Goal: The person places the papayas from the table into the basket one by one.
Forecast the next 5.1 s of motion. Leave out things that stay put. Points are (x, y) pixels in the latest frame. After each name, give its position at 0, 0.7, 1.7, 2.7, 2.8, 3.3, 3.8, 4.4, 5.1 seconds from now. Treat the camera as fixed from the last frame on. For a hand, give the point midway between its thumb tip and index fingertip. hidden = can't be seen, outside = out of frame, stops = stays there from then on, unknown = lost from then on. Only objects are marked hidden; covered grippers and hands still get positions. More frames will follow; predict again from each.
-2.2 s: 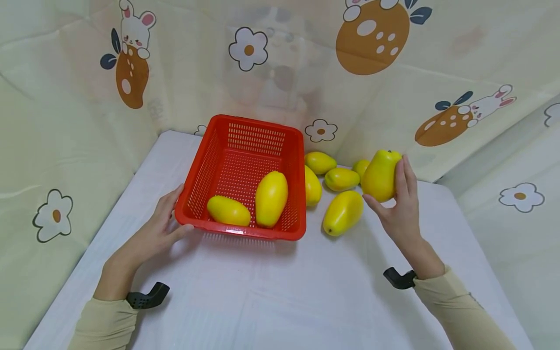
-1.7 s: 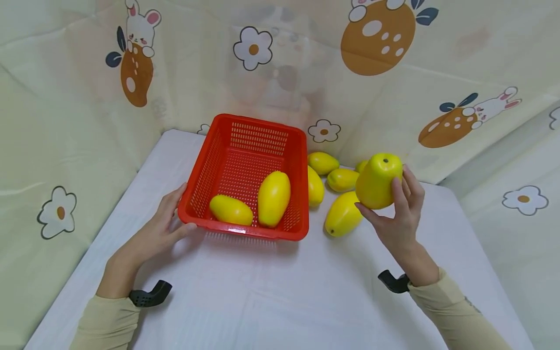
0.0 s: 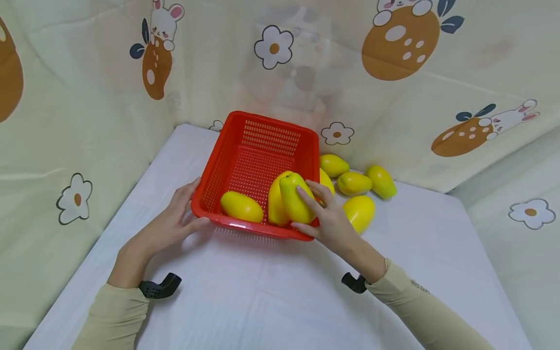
small yellow-green papaya: (297, 198) (286, 206) (271, 209) stops
right hand: (303, 206) (292, 207) (277, 206) (406, 151) (413, 154) (390, 186) (378, 189) (361, 204) (360, 209)

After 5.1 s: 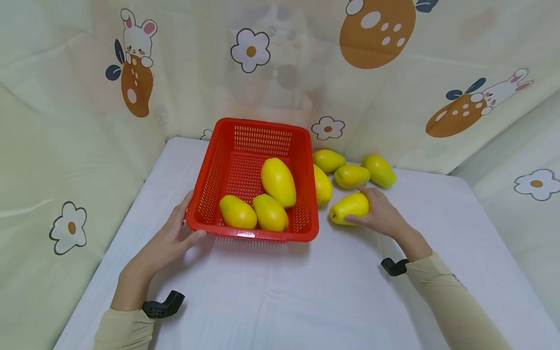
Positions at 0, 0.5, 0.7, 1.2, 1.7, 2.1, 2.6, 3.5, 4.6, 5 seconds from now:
large yellow papaya: (350, 209) (362, 217) (363, 217) (366, 220) (367, 219) (368, 219) (373, 210) (365, 191) (296, 197) (284, 201)
right hand: (358, 202) (371, 211) (372, 208) (377, 219) (378, 218) (376, 215) (384, 205) (379, 195) (312, 212) (298, 214)

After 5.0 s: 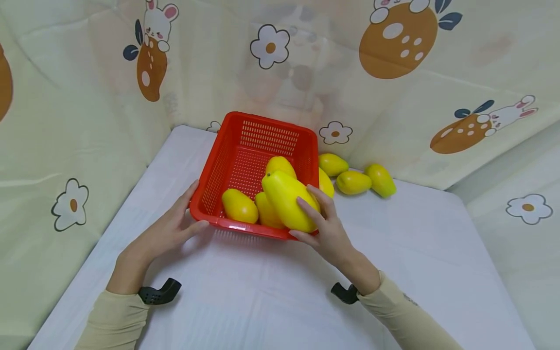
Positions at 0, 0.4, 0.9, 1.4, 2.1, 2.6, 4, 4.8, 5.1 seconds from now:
large yellow papaya: (291, 201) (285, 202) (284, 203) (275, 204) (274, 183) (246, 174) stops
right hand: (302, 215) (297, 209) (296, 208) (290, 206) (303, 193) (317, 194) (366, 177) (357, 183) (358, 181)

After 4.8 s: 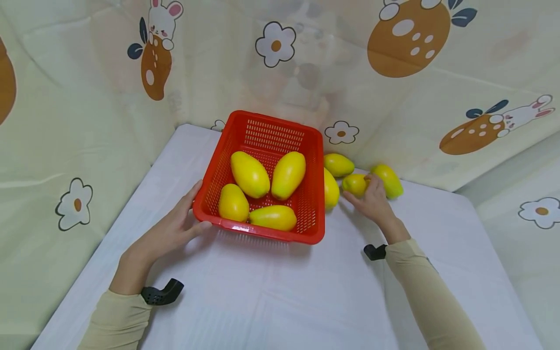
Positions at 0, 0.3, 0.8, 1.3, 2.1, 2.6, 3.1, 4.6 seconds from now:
small yellow papaya: (355, 185) (358, 185) (358, 188) (356, 194) (357, 206) (363, 208) (360, 200) (296, 195)
right hand: (363, 184) (364, 182) (360, 185) (358, 190) (359, 204) (364, 203) (360, 193) (296, 199)

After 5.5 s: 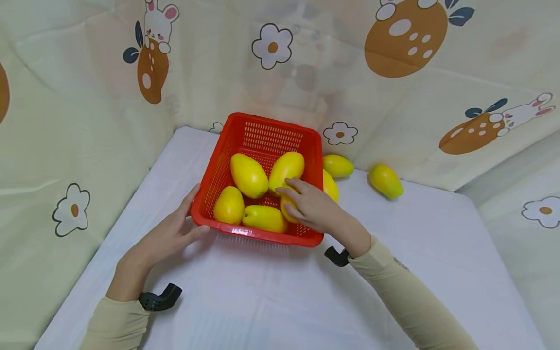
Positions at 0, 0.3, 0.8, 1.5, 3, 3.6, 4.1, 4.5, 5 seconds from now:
right hand: (289, 198) (286, 201) (303, 178) (401, 172) (393, 182) (396, 180) (397, 181) (395, 183) (384, 186)

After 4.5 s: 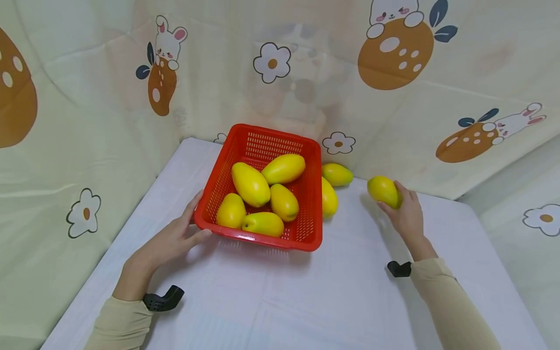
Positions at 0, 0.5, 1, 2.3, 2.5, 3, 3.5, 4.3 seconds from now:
green-tipped yellow papaya: (384, 192) (374, 194) (362, 196) (328, 189) (319, 186) (305, 188) (300, 184) (296, 182)
right hand: (392, 190) (382, 193) (370, 195) (340, 191) (331, 187) (311, 192) (306, 190) (304, 191)

